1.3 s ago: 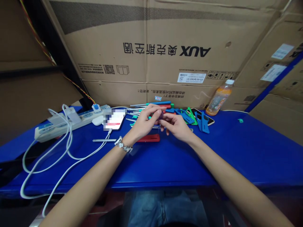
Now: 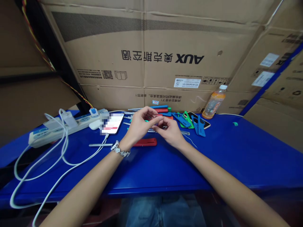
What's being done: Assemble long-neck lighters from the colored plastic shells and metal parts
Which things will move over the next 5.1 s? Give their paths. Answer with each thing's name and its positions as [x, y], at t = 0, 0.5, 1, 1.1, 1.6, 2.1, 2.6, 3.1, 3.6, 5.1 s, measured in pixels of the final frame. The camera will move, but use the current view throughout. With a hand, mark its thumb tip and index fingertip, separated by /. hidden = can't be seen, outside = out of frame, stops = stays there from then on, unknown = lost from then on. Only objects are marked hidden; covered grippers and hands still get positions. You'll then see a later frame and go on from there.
red long-neck lighter: [142, 143] [142, 143] [142, 143] [142, 143] [142, 143] [145, 142] [144, 142] [144, 142] [143, 144] [152, 105]
small screwdriver with purple and red handle: hidden hidden hidden hidden hidden [157, 122] [158, 122] [160, 121] [164, 135] [163, 140]
left hand: [163, 117]/[159, 115] [163, 119]/[165, 115] [161, 119]/[166, 119] [163, 119]/[164, 117] [160, 120]/[164, 116] [155, 145]/[156, 140] [156, 145]/[155, 140] [156, 145]/[155, 141] [145, 149]/[146, 141] [144, 106]/[147, 107]
right hand: [151, 126]/[160, 129] [152, 125]/[154, 128] [153, 127]/[154, 129] [152, 127]/[154, 128] [154, 126]/[154, 127] [152, 121]/[150, 115] [151, 121]/[162, 121] [154, 123]/[161, 125] [157, 135]/[165, 140] [162, 106]/[159, 105]

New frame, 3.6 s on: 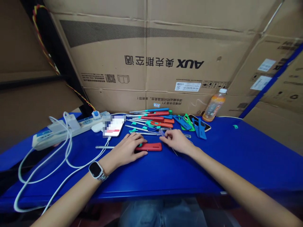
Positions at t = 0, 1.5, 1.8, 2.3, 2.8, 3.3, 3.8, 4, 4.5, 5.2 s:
red long-neck lighter: [146, 147] [153, 108] [155, 111] stops
plain blue lighter shell half: hidden hidden hidden [188, 119] [187, 117] [194, 115] [156, 144] [153, 144] [155, 142] [150, 146]
blue lighter shell half with label: hidden hidden hidden hidden hidden [183, 118] [152, 142] [152, 143] [152, 139] [149, 129]
left hand: [148, 152]/[148, 143] [146, 108]/[148, 109] [147, 109]/[149, 107] [172, 119]/[173, 119] [174, 119]/[178, 116] [176, 120]/[180, 114] [150, 148]/[151, 141] [151, 150]/[151, 142] [146, 138]/[149, 138] [137, 129]/[139, 130]
right hand: [159, 137]/[167, 142] [163, 108]/[160, 107] [172, 111]/[168, 107] [182, 124]/[185, 121] [180, 123]/[184, 121] [183, 123]/[183, 118] [154, 148]/[151, 143] [154, 147]/[151, 142] [156, 140]/[152, 137] [155, 149]/[154, 141]

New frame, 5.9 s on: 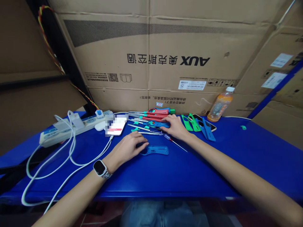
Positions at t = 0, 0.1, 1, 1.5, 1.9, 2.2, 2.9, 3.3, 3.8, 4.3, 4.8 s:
clear lighter fuel tank with wire: hidden hidden [172, 133] [167, 131] [156, 138] [156, 139] [160, 136] [159, 138] [159, 140] [155, 141] [156, 140]
metal lighter neck tube: [149, 134] [151, 134] hidden hidden hidden hidden hidden hidden [112, 146] [117, 144] [119, 144]
left hand: [148, 143]/[149, 144] [147, 138]/[148, 138] [152, 129]/[157, 125] [148, 128]/[148, 130] [142, 132]/[139, 137] [142, 133]/[139, 137] [142, 135]/[139, 139] [142, 138]/[142, 137] [150, 146]/[152, 147] [148, 147]/[148, 152] [148, 147]/[147, 153]
right hand: [161, 128]/[161, 123] [160, 127]/[160, 123] [167, 134]/[166, 127] [163, 131]/[162, 132] [153, 142]/[154, 140] [153, 145]/[154, 140] [155, 140]/[155, 135] [153, 142]/[158, 146] [153, 143]/[156, 146] [155, 141]/[156, 143] [156, 140]/[157, 143]

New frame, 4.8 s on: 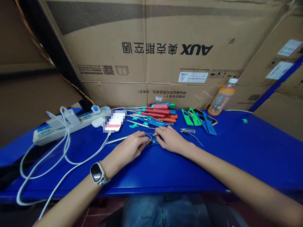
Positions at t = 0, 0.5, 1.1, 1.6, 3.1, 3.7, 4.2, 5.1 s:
clear lighter fuel tank with wire: [156, 136] [156, 135] [155, 135] [159, 133] [159, 142] [157, 139] [157, 138] hidden
metal lighter neck tube: [116, 140] [117, 140] [117, 141] [116, 141] hidden [108, 153] [132, 144] [137, 143]
left hand: [148, 142]/[147, 148] [148, 142]/[147, 148] [146, 144]/[151, 148] [145, 147]/[152, 145] [154, 146]/[154, 141] [147, 139]/[148, 141] [144, 140]/[147, 142] [138, 143]/[141, 144]
right hand: [156, 136]/[157, 138] [156, 136]/[157, 138] [156, 137]/[155, 138] [157, 136]/[157, 133] [162, 141]/[159, 142] [154, 140]/[153, 141] stops

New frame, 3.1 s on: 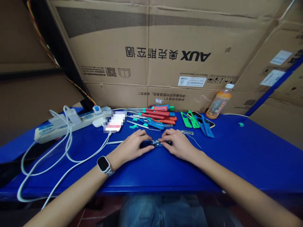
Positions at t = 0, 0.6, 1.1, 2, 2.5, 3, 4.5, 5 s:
plain blue lighter shell half: [156, 145] [149, 145] stops
metal lighter neck tube: hidden [108, 153] [132, 145] [137, 143] [137, 143] [135, 144] [126, 144] [126, 144]
small green plastic trigger: hidden hidden hidden hidden hidden hidden [143, 126] [151, 130]
left hand: [153, 147]/[153, 142] [146, 140]/[147, 142] [144, 141]/[146, 143] [138, 143]/[141, 144] [138, 143]/[141, 143] [139, 143]/[141, 146] [140, 127]/[142, 126] [150, 130]/[150, 129]
right hand: [161, 142]/[158, 143] [153, 140]/[152, 142] [154, 140]/[153, 141] [155, 140]/[154, 141] [155, 140]/[154, 141] [155, 140]/[154, 141] [146, 131]/[145, 125] [151, 132]/[154, 134]

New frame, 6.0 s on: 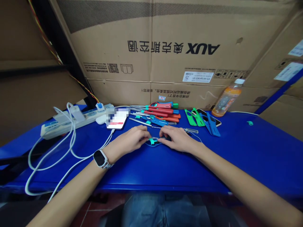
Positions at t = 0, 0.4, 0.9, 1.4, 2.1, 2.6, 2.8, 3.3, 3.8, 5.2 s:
left hand: [148, 139]/[151, 141] [150, 138]/[154, 141] [150, 138]/[150, 139] [148, 144]/[148, 146] [148, 144]/[147, 147] [147, 143]/[148, 145] [147, 142]/[148, 145] [148, 142]/[148, 145] [147, 141]/[149, 142] [150, 142]/[150, 146]
right hand: [158, 140]/[161, 138] [159, 139]/[162, 139] [153, 141]/[154, 140] [154, 141]/[154, 140] [155, 140]/[154, 141] [154, 140]/[155, 140] [154, 140]/[155, 140] [155, 139]/[155, 140] [155, 141]/[153, 139] [156, 140]/[154, 138]

